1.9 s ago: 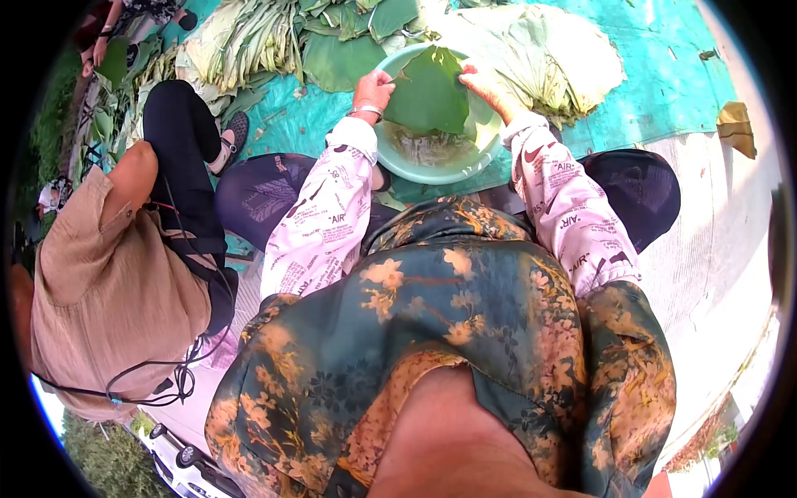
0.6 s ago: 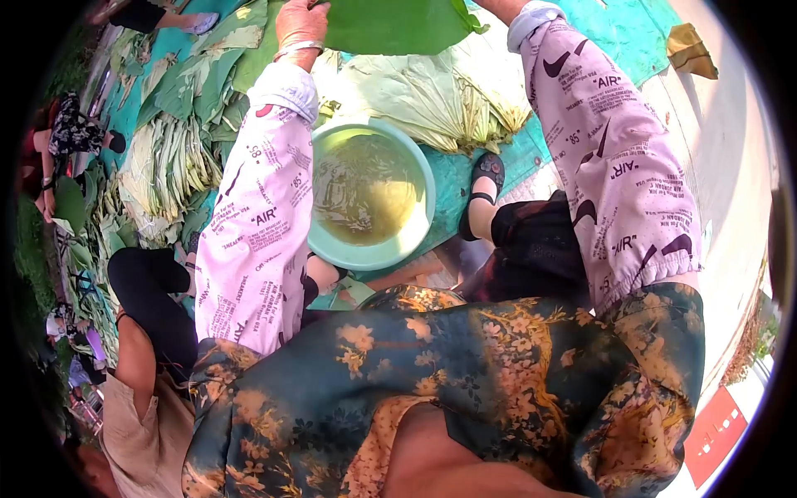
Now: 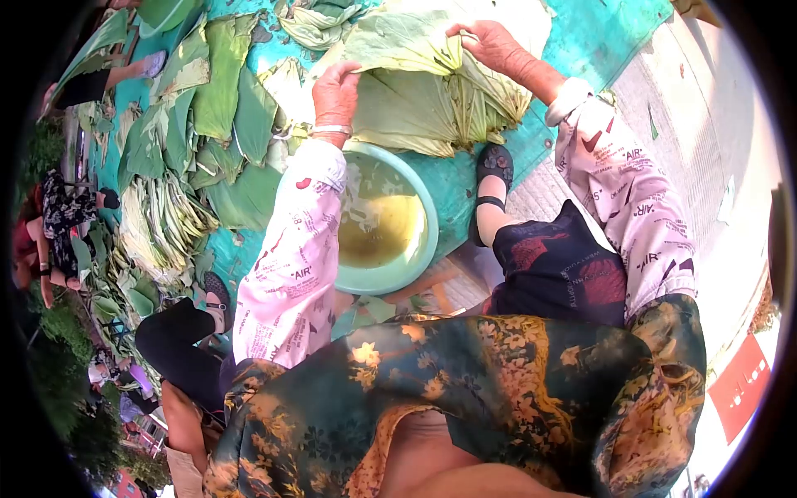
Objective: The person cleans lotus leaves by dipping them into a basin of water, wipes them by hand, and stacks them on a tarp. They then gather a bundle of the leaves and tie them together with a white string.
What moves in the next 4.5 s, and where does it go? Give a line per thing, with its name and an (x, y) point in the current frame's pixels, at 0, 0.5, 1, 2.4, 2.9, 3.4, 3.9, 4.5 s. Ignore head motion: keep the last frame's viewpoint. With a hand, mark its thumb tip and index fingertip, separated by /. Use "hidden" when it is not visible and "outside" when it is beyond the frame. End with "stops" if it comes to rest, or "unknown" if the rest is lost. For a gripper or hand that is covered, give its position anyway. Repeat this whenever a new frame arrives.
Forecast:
broad green leaf: (513, 20) (513, 20) (605, 74) (588, 38) (577, 36) stops
fan-shaped stack of pale leaves: (401, 41) (441, 37) (435, 65) (468, 62) (480, 67) stops
left hand: (359, 74)/(360, 65) (361, 74)/(362, 65) (383, 110)/(388, 101) (397, 127)/(401, 118) (410, 134)/(406, 122) (403, 124)/(398, 112) (414, 43)/(401, 25) (414, 33)/outside
right hand: (466, 40)/(454, 33) (475, 22)/(462, 10) (501, 49)/(502, 45) (494, 10)/(494, 0) (470, 30)/(464, 12) (477, 25)/(475, 9) (475, 39)/(460, 28) (474, 42)/(462, 33)

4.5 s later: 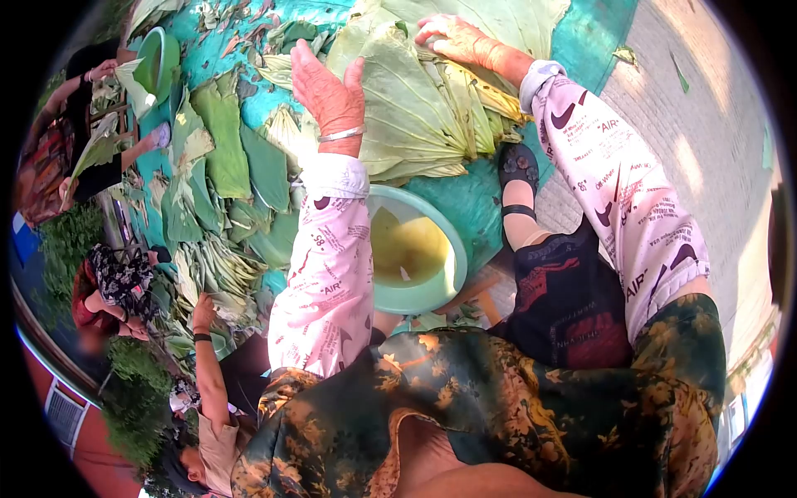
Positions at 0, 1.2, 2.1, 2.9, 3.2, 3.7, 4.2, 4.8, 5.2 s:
green leaf with pale underside: hidden hidden (274, 123) (386, 75) (380, 98) (399, 99) stops
left hand: (364, 66)/(314, 43) (444, 142)/(442, 110) (190, 125)/(184, 125) (442, 134)/(454, 119) (430, 141)/(432, 117) (450, 150)/(451, 144) (459, 154)/(454, 142) (372, 152)/(365, 139) (242, 193)/(245, 195)
right hand: (434, 46)/(420, 40) (425, 51)/(419, 44) (429, 53)/(424, 47) (427, 49)/(420, 39) (410, 45)/(422, 41) (430, 29)/(430, 28) (446, 2)/(447, 2) (414, 70)/(398, 41) (422, 65)/(406, 35)

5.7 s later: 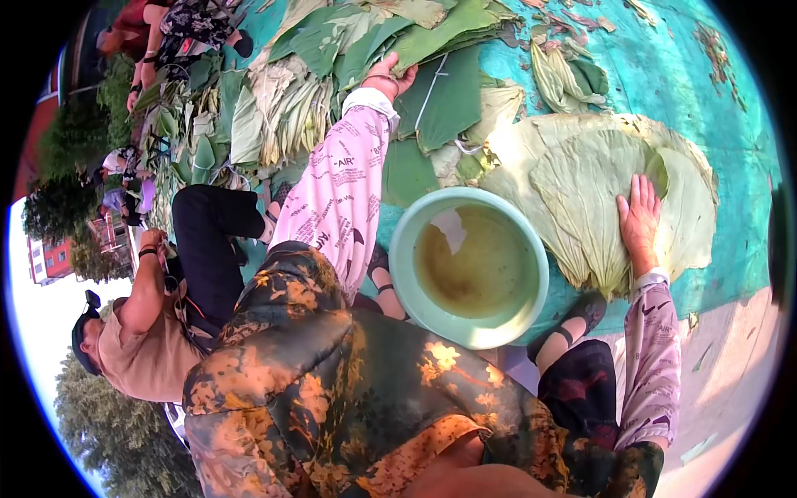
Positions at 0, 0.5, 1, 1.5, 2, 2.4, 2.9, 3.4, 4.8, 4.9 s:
loose bunch of light green leaves: (446, 27) (398, 5) (235, 113) (313, 222) stops
thick bundle of dark and pale leaves: (445, 97) (445, 97) (445, 97) (445, 97) (445, 97) (437, 83) (427, 55) (262, 87) (439, 53) (449, 73)
white string: (432, 85) (432, 85) (432, 85) (432, 85) (432, 85) (436, 64) (360, 55) (248, 63) (301, 212) (314, 208)
left hand: (392, 52)/(404, 55) (326, 18)/(335, 17) (198, 147)/(204, 141) (305, 259)/(303, 253) (418, 139)/(419, 144) (402, 101)/(414, 102) (402, 48)/(406, 51) (222, 123)/(226, 114) (394, 212)/(401, 171) (402, 208)/(416, 173)

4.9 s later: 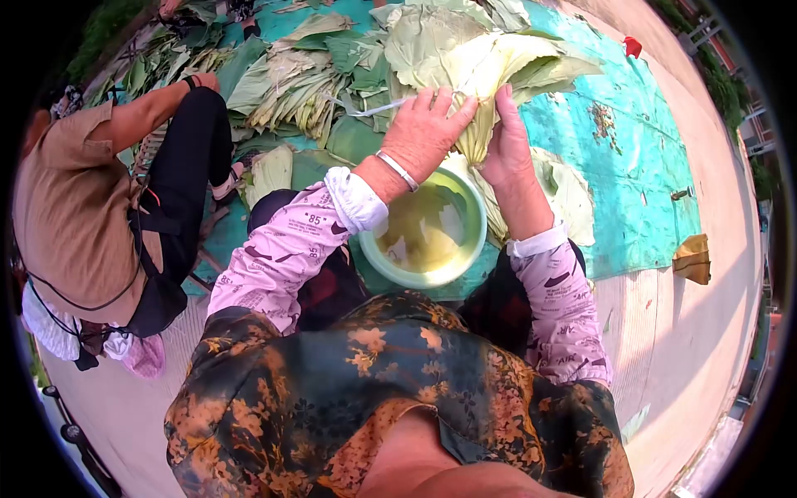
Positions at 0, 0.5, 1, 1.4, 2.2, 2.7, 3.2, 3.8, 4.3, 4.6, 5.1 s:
thick bundle of dark and pale leaves: (479, 68) (498, 72) (461, 75) (450, 87) (450, 94) (458, 82) (464, 79) (451, 85) (424, 88) (437, 94) (445, 97)
white string: (374, 110) (481, 85) (458, 92) (447, 103) (438, 94) (453, 79) (466, 73) (446, 88) (432, 86) (445, 107) (438, 108)
left hand: (442, 125)/(473, 98) (437, 132)/(471, 96) (424, 98)/(422, 90) (416, 94)/(417, 94) (404, 94)/(404, 93) (381, 63)/(381, 73) (418, 90)/(437, 83) (432, 106)/(444, 105) (419, 107)/(419, 100) (438, 125)/(435, 106) (446, 134)/(443, 117)
right hand: (506, 89)/(477, 79) (505, 105)/(488, 99) (488, 111)/(480, 102) (481, 119)/(472, 113) (485, 107)/(473, 102) (497, 102)/(484, 93) (504, 99)/(487, 88) (483, 105)/(471, 96) (514, 88)/(511, 92) (470, 101)/(472, 97) (454, 113)/(456, 108)

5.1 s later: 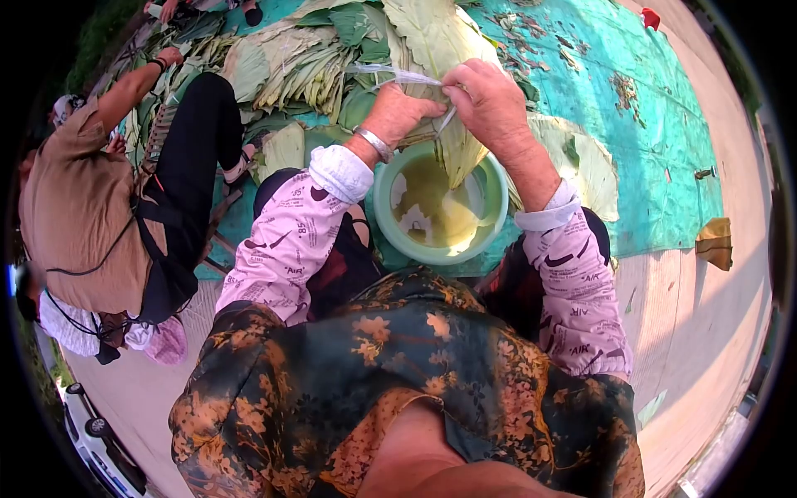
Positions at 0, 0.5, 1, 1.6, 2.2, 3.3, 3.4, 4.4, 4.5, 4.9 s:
thick bundle of dark and pale leaves: (442, 68) (446, 84) (440, 85) (443, 91) (439, 89) (434, 82) (429, 82) (364, 51) (360, 45) (337, 32)
white string: (433, 81) (457, 85) (456, 89) (543, 55) (569, 67) (537, 31) (553, 40) (185, 318) (184, 301) (225, 267)
left hand: (445, 109)/(441, 90) (445, 114)/(441, 95) (441, 112)/(438, 99) (436, 122)/(433, 107) (434, 109)/(432, 93) (422, 101)/(419, 86) (415, 94)/(412, 82) (368, 67)/(350, 71) (363, 73)/(344, 76) (352, 79)/(336, 78)
right hand: (449, 87)/(450, 81) (466, 75)/(464, 65) (464, 95)/(457, 84) (570, 41)/(562, 36) (566, 52)/(555, 42) (621, 69)/(616, 63) (641, 82)/(638, 78) (198, 356)/(191, 357) (213, 333)/(204, 334) (187, 270)/(173, 265)

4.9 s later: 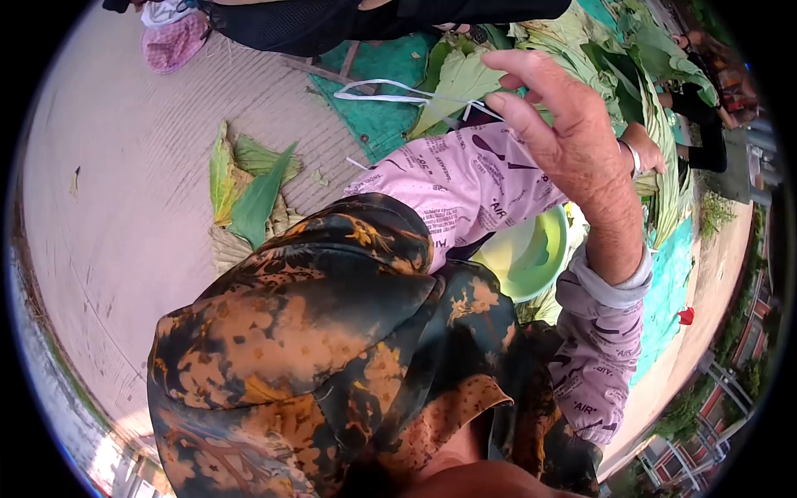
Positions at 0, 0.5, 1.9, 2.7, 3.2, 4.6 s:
thick bundle of dark and pale leaves: (660, 156) (658, 133) (652, 162) (640, 203) (636, 211) (589, 73)
white string: (417, 97) (473, 110) (331, 134) hidden hidden hidden
left hand: (629, 174)/(619, 150) (662, 151)/(644, 134) (659, 167)/(654, 158) (645, 189)/(641, 190) (647, 194)/(643, 197) (637, 100)/(640, 110)
right hand: (505, 102)/(500, 75) (607, 188)/(613, 177) (663, 217)/(685, 199) (629, 244)/(661, 231) (662, 259)/(648, 246) (594, 295)/(606, 286)

